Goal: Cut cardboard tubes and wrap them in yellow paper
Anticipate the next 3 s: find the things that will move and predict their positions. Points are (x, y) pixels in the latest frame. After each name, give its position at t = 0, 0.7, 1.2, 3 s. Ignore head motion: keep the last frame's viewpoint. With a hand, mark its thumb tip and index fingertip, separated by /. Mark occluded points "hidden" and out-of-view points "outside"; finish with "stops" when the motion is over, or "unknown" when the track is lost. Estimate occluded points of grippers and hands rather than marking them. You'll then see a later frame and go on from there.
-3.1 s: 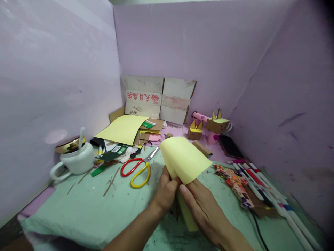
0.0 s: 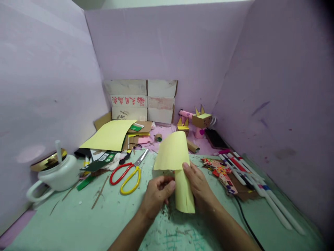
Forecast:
yellow paper sheet rolled around a tube: (177, 165) (170, 170) (188, 152) (184, 159)
scissors with red and yellow handles: (133, 170) (133, 170) (133, 170) (159, 198)
left hand: (176, 181)/(176, 184) (178, 181)/(178, 175) (118, 179)/(121, 171) (146, 216)/(152, 194)
right hand: (183, 162)/(177, 162) (175, 173)/(174, 163) (189, 161)/(189, 155) (185, 163)/(183, 160)

